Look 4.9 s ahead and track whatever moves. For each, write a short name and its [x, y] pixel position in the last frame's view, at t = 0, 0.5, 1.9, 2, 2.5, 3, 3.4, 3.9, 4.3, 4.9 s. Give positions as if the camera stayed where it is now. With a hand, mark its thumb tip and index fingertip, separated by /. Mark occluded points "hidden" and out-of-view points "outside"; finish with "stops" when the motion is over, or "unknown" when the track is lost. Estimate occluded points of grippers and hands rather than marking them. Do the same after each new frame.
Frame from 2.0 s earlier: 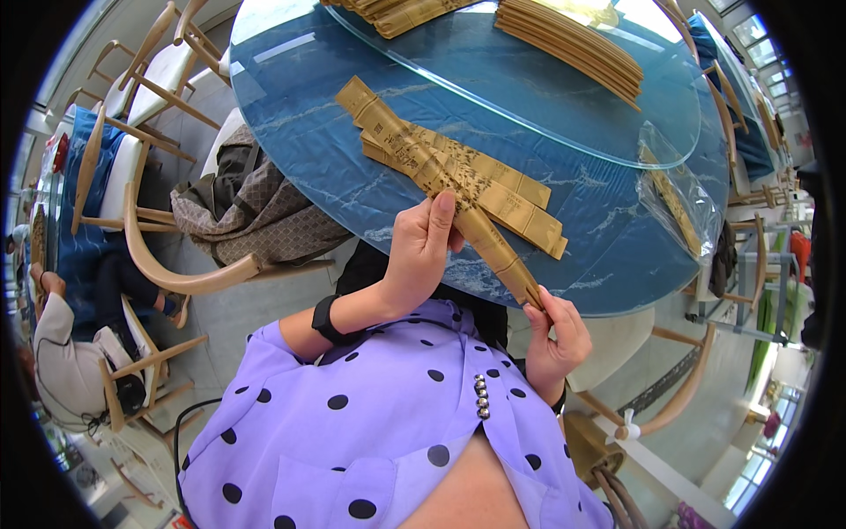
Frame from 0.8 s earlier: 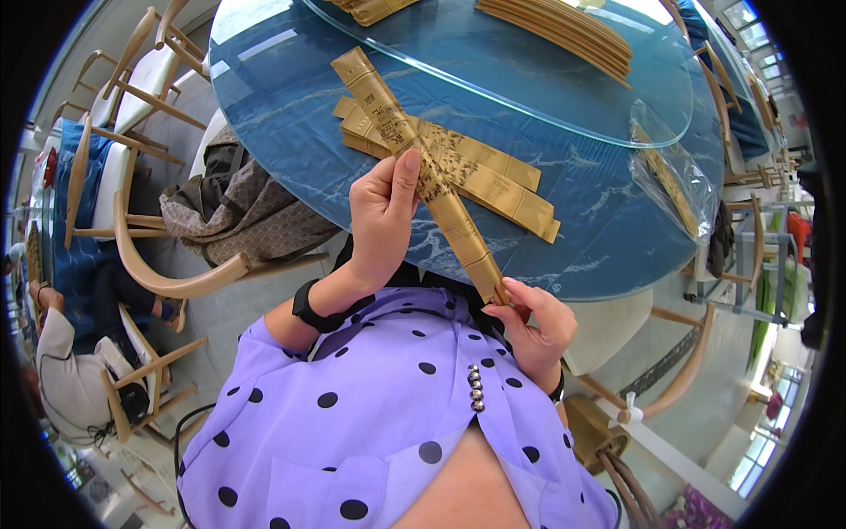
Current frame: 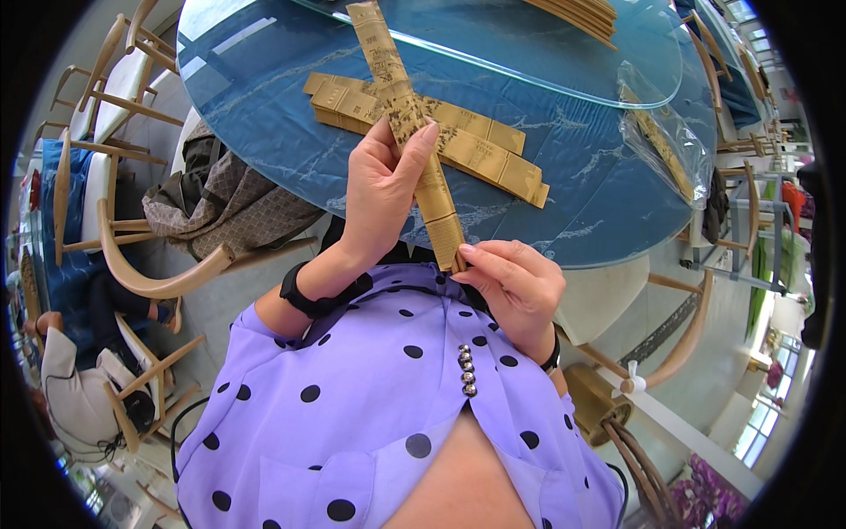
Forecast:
gold paper sleeve with chopsticks inside: [412, 135] [435, 135] [437, 79] [419, 21] outside outside hidden hidden hidden hidden
pair of wooden chopsticks: hidden hidden hidden hidden hidden outside [522, 5] [533, 39] [556, 52] [467, 221]
left hand: [423, 123]/[437, 149] [448, 139]/[451, 173] [455, 135]/[454, 132] [416, 72]/[415, 50] outside outside [382, 191]/[390, 162] [399, 188]/[405, 169] [417, 175]/[428, 155] [396, 155]/[414, 116]
right hand: [457, 275]/[464, 248] [441, 276]/[458, 262] [449, 256]/[472, 233] [474, 263]/[495, 249] [550, 201]/[564, 200] [557, 37]/[561, 22] [541, 21]/[553, 18] [555, 58]/[566, 52] [564, 63]/[574, 60] [490, 261]/[519, 240]

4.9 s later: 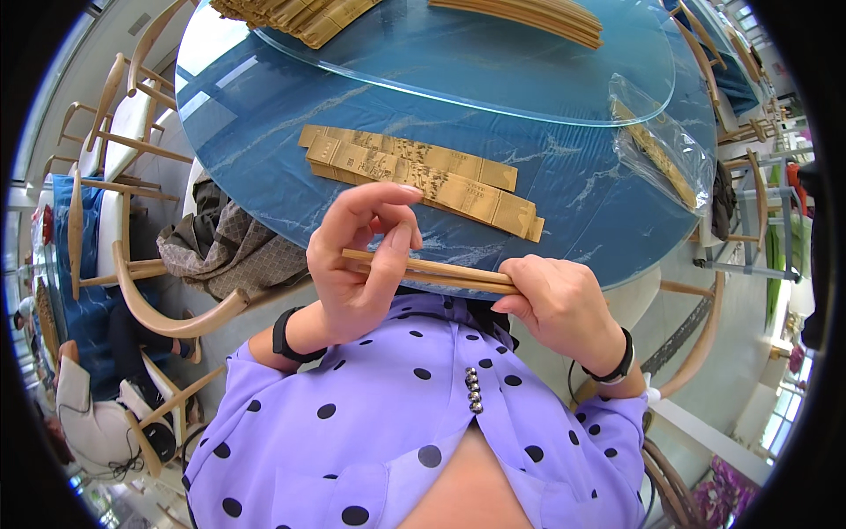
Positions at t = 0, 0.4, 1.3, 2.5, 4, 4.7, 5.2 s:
gold paper chopstick sleeve: [410, 149] [410, 149] [402, 144] [420, 217] [417, 220] [412, 211] [406, 239]
pair of wooden chopsticks: [456, 275] [505, 259] [518, 155] [545, 234] [528, 234] [511, 235] [538, 241]
gold paper chopstick sleeve: hidden hidden hidden hidden [408, 228] [418, 213] [418, 213]
left hand: [385, 218]/[399, 178] [395, 207]/[407, 191] [316, 136]/[315, 121] [491, 275]/[505, 211] [476, 271]/[500, 229] [471, 248]/[497, 213] [486, 268]/[495, 218]
right hand: [486, 302]/[513, 280] [487, 274]/[507, 250] [502, 178]/[519, 161] [518, 255]/[518, 246] [502, 260]/[510, 266] [504, 240]/[511, 229] [504, 250]/[510, 251]

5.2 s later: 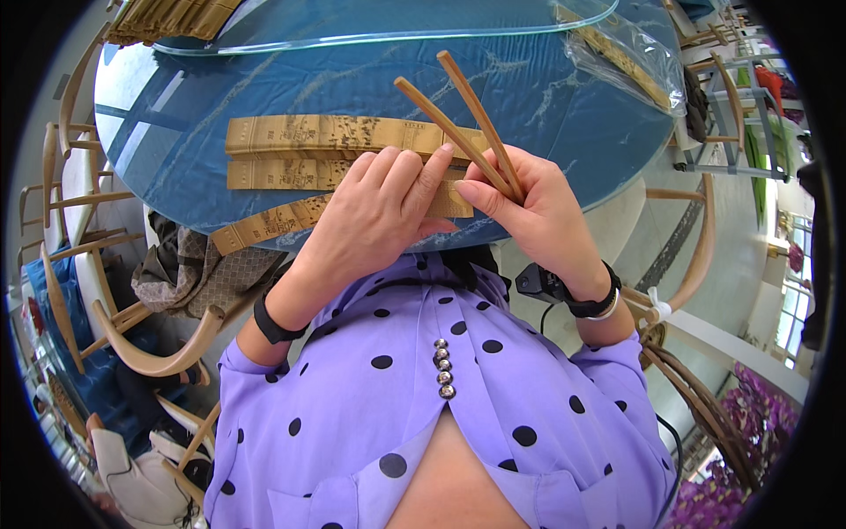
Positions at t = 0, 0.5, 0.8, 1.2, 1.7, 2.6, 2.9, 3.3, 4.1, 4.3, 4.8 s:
gold paper chopstick sleeve: [337, 209] [338, 204] [336, 205] [337, 210] [336, 217] [330, 218] [311, 210] [309, 209] [313, 212] [312, 210] [321, 188]
pair of wooden chopsticks: [496, 169] [498, 182] [493, 180] [478, 182] [476, 187] [502, 184] [542, 210] [549, 208] [551, 208] [544, 212] [525, 222]
left hand: [447, 214]/[441, 156] [452, 262]/[420, 214] [452, 264]/[425, 218] [451, 241]/[425, 210] [455, 245]/[433, 217] [447, 250]/[415, 211] [430, 235]/[396, 191] [431, 236]/[397, 186] [434, 258]/[393, 203] [434, 253]/[393, 200] [422, 301]/[380, 258]
right hand: [459, 190]/[468, 189] [467, 230]/[453, 225] [458, 239]/[457, 241] [453, 233]/[448, 221] [451, 240]/[454, 237] [464, 234]/[486, 222] [528, 227]/[562, 205] [524, 227]/[552, 195] [519, 228]/[549, 187] [507, 237]/[540, 194] [494, 237]/[532, 224]

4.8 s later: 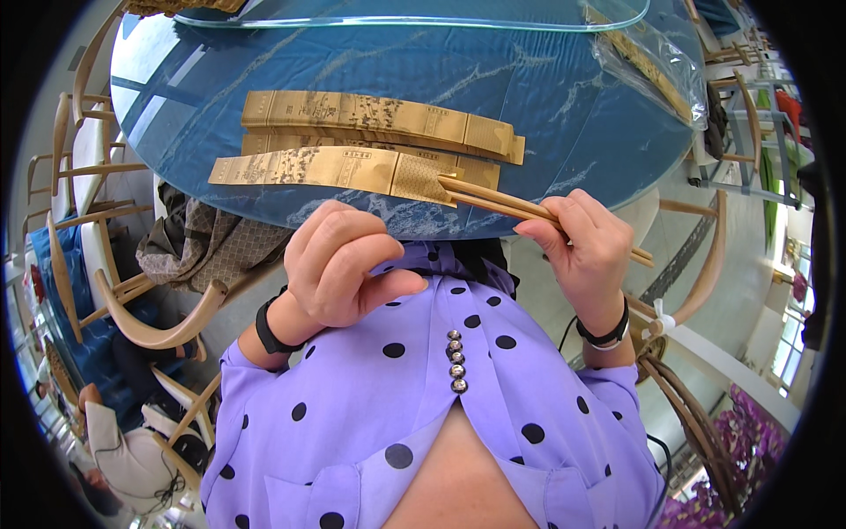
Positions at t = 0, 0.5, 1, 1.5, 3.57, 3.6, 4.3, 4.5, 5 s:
gold paper chopstick sleeve: [337, 167] [280, 143] [289, 96] [216, 114] [187, 131] [186, 131] [202, 114] [214, 104] [217, 106]
pair of wooden chopsticks: [542, 217] [467, 218] [445, 186] [406, 164] [383, 182] [383, 181] [392, 175] stops
left hand: [434, 288]/[394, 241] [334, 182]/[371, 190] [352, 134]/[385, 146] [249, 125]/[300, 116] [206, 131]/[252, 119] [207, 130]/[252, 119] [241, 127]/[288, 125] [266, 121]/[311, 124] [267, 132]/[312, 151]
right hand: [509, 229]/[549, 220] [446, 238]/[470, 197] [429, 208]/[463, 202] [498, 236]/[494, 202] [501, 252]/[488, 212] [500, 253]/[485, 212] [502, 263]/[490, 247] [498, 264]/[485, 250] [507, 255]/[495, 242]

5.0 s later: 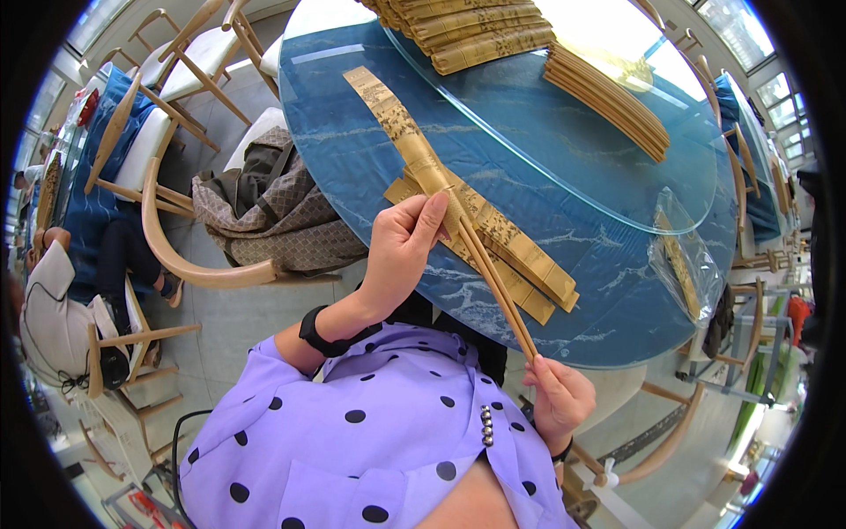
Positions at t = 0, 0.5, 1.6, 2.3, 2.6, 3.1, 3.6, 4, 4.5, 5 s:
gold paper chopstick sleeve: [411, 145] [418, 165] [414, 179] [421, 200] [433, 214] [433, 222] [441, 224] [436, 223] [439, 229] [443, 232]
pair of wooden chopsticks: [489, 275] [480, 275] [483, 296] [495, 323] [498, 334] [498, 340] hidden hidden hidden hidden
left hand: [440, 196]/[452, 228] [433, 171]/[470, 203] [420, 182]/[456, 215] [424, 194]/[460, 224] [436, 206]/[469, 238] [429, 202]/[458, 229] [435, 206]/[461, 235] [436, 211]/[459, 237] [424, 203]/[461, 235] [436, 208]/[465, 241]
right hand: [532, 369]/[535, 355] [517, 371]/[519, 358] [512, 365]/[514, 351] [509, 362]/[507, 347] [507, 363]/[503, 348] [502, 363]/[503, 346] [489, 363]/[496, 345] [486, 365]/[489, 347] stops

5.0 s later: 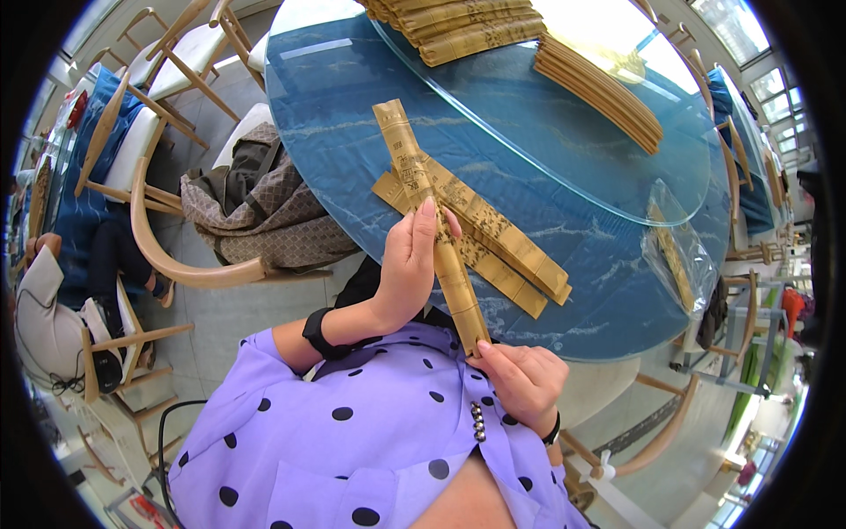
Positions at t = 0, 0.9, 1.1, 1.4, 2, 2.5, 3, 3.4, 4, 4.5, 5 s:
gold paper chopstick sleeve: [432, 225] [441, 210] [442, 209] [443, 203] [440, 202] [450, 207] [462, 191] [505, 174] outside hidden hidden
left hand: [424, 201]/[455, 234] [437, 167]/[458, 202] [437, 174]/[457, 215] [441, 177]/[458, 214] [436, 178]/[456, 215] [450, 190]/[464, 228] [465, 212]/[477, 244] [495, 224]/[494, 223] [438, 2]/outside [419, 54]/[420, 36] [397, 226]/[400, 221]
right hand: [479, 361]/[482, 343] [452, 338]/[465, 321] [450, 345]/[464, 326] [448, 341]/[453, 320] [454, 337]/[463, 319] [447, 342]/[453, 323] [448, 339]/[460, 312] [474, 335]/[471, 314] [627, 149]/[628, 141] [599, 124]/[607, 117] [589, 120]/[600, 115]

